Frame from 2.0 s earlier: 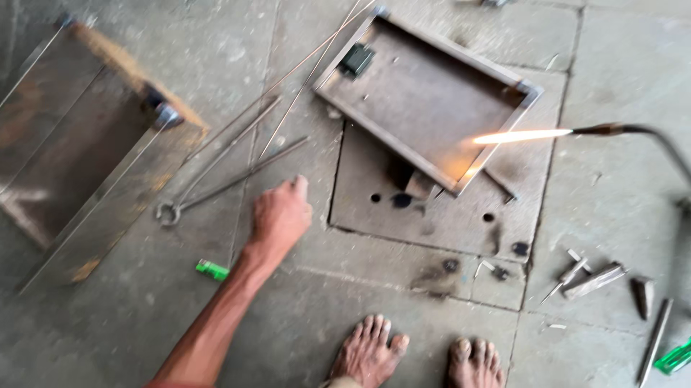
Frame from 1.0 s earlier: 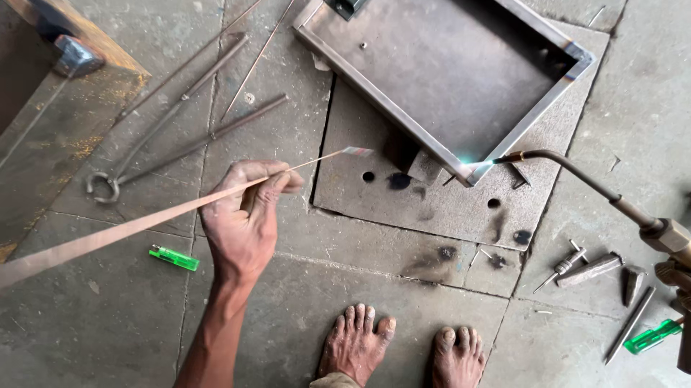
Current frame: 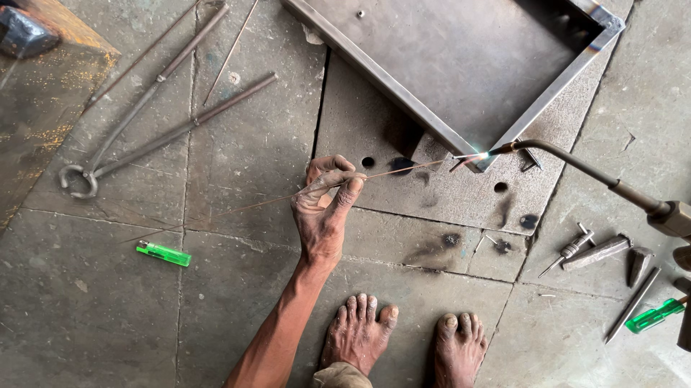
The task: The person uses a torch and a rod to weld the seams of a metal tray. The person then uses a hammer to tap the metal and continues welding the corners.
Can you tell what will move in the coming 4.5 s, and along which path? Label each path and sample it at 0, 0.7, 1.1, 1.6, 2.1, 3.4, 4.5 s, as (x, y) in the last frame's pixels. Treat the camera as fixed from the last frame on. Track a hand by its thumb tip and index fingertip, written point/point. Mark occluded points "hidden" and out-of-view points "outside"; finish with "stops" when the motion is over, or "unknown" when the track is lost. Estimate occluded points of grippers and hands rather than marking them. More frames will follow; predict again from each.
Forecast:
right hand: (448, 317)/(463, 315) (445, 327)/(450, 322) (445, 330)/(450, 321) (445, 335)/(449, 320) (447, 324)/(450, 320) stops

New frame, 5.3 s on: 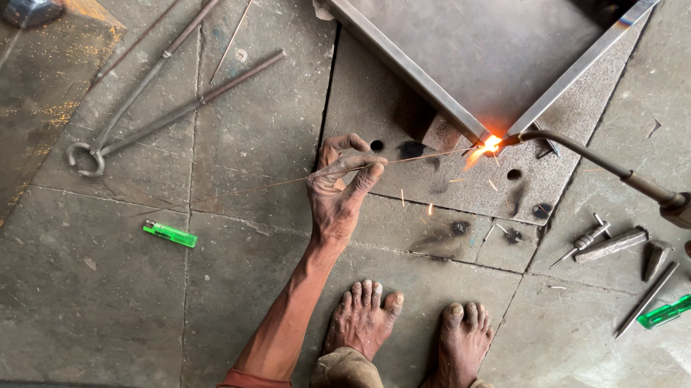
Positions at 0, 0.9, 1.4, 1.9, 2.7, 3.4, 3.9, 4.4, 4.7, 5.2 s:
gas welding torch with brass handle: (636, 181) (636, 181) (637, 178) (636, 183) (634, 182) (637, 177) (636, 175) (634, 176) outside (517, 236)
thin copper-coloured filler rod: (317, 176) (320, 176) (317, 176) (321, 175) (310, 173) (310, 171) (311, 169) (308, 169) (333, 160) (303, 132)
left hand: (384, 172)/(383, 163) (386, 173)/(386, 163) (381, 169)/(382, 160) (388, 173)/(387, 164) (376, 167)/(379, 161) (374, 163)/(377, 157) (375, 163)/(377, 158) (374, 162)/(376, 157) (375, 159)/(377, 154) (393, 140)/(391, 129)
right hand: (453, 313)/(454, 311) (450, 317)/(453, 311) (448, 317)/(452, 310) (449, 320)/(452, 309) (449, 319)/(452, 310) (447, 315)/(450, 311) (447, 316)/(451, 307) (445, 315)/(448, 306) (453, 303)/(456, 297) (496, 288)/(502, 273)

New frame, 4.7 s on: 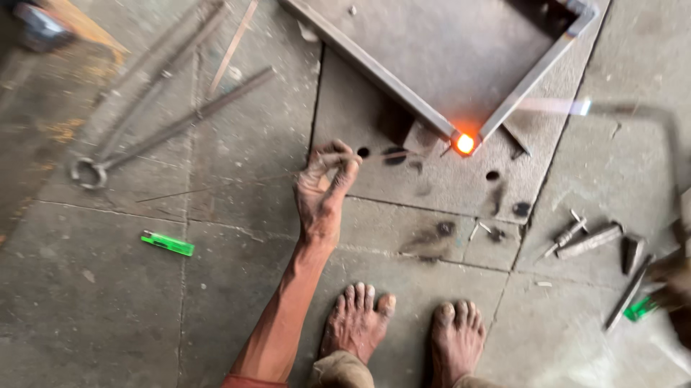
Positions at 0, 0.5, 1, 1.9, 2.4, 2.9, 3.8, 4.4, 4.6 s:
gas welding torch with brass handle: (678, 178) (499, 233) (490, 225) stops
thin copper-coloured filler rod: (315, 168) (285, 143) (285, 140) (283, 138) (284, 138) (285, 139) (285, 138) (291, 150) (294, 173)
left hand: (353, 165)/(355, 161) (367, 147)/(366, 137) (364, 144)/(361, 134) (363, 142)/(361, 133) (365, 142)/(361, 132) (368, 143)/(365, 132) (364, 140)/(362, 134) (369, 150)/(364, 139) (377, 162)/(370, 148)
right hand: (448, 307)/(451, 301) (483, 285)/(488, 271) (474, 272)/(482, 263) stops

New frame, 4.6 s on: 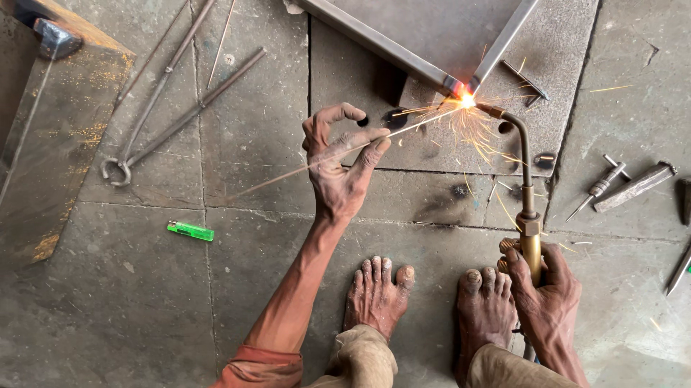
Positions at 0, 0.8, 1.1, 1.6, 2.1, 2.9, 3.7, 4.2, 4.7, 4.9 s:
gas welding torch with brass handle: (528, 202) (521, 200) (520, 199) (521, 200) (520, 199) (518, 197) (516, 198) stops
thin copper-coloured filler rod: (310, 165) (306, 186) (307, 188) (308, 187) stops
left hand: (392, 147)/(383, 133) (395, 156)/(387, 140) (397, 157)/(389, 141) (397, 157)/(389, 142) (398, 158)/(390, 142) (400, 158)/(391, 141) (398, 158)/(389, 142) (399, 159)/(391, 143) (400, 161)/(395, 149) (400, 161)/(394, 148)

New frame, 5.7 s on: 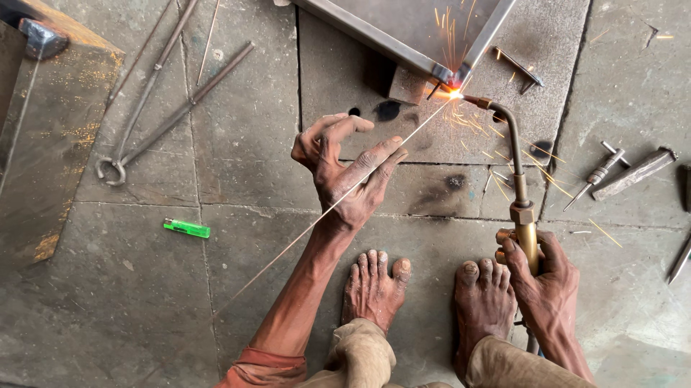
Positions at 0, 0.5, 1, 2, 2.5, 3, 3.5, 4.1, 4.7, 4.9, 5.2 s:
gas welding torch with brass handle: (520, 191) (514, 183) (511, 179) (513, 179) (513, 179) (517, 179) (511, 182) (520, 188) (534, 195) stops
thin copper-coloured filler rod: (329, 209) (357, 225) (355, 225) (351, 230) (357, 232) (340, 229) (328, 225) (313, 211) (238, 213) (233, 213) (231, 212)
left hand: (408, 161)/(402, 142) (413, 161)/(411, 143) (414, 157)/(412, 141) (418, 153)/(416, 137) (421, 150)/(417, 135) (410, 154)/(408, 144) (400, 153)/(398, 139) (380, 150)/(373, 137) (313, 143)/(303, 134) (306, 142)/(298, 134) (304, 140)/(295, 133)
right hand: (509, 245)/(518, 238) (508, 236)/(508, 232) (507, 233)/(508, 229) (506, 232)/(509, 229) (506, 232)/(508, 229) (509, 234)/(515, 231) (508, 236)/(517, 229) (519, 246)/(536, 231) (527, 255)/(549, 245) stops

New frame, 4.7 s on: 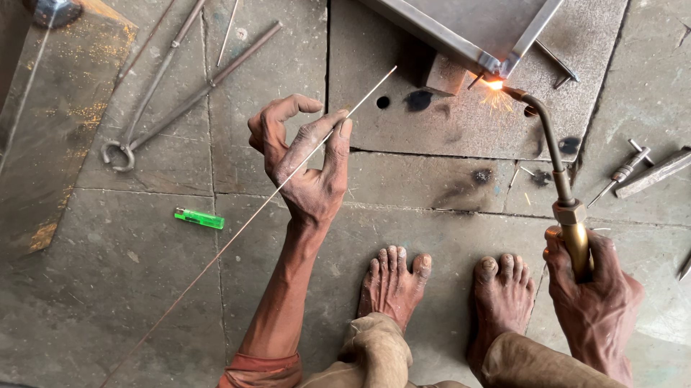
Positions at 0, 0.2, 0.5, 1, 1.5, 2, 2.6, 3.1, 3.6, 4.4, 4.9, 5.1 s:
gas welding torch with brass handle: (563, 189) (566, 187) (566, 187) (564, 185) (586, 190) (557, 187) (558, 185) (554, 184) (560, 184) (553, 183) (573, 193) (565, 187)
thin copper-coloured filler rod: (270, 198) (264, 198) (262, 197) (267, 170) (308, 113) (304, 111) (304, 110) (302, 110) (302, 110) (302, 110) (304, 126) (311, 127)
left hand: (353, 125)/(343, 115) (345, 124)/(337, 115) (342, 122)/(334, 114) (346, 122)/(341, 110) (399, 96)/(401, 84) (368, 92)/(375, 89) (369, 93)/(376, 90) (369, 93)/(375, 89) (368, 93)/(375, 90) (368, 93)/(374, 91) (401, 107)/(399, 96) (423, 109)/(419, 94)
right hand: (554, 249)/(575, 240) (555, 249)/(577, 240) (555, 248)/(575, 240) (558, 245)/(583, 235) (546, 253)/(569, 241) (532, 252)/(557, 241) (532, 250)/(557, 239) (530, 249)/(554, 238) (532, 246)/(555, 237) (530, 246)/(553, 238) (545, 250)/(569, 245) (537, 252)/(561, 240)

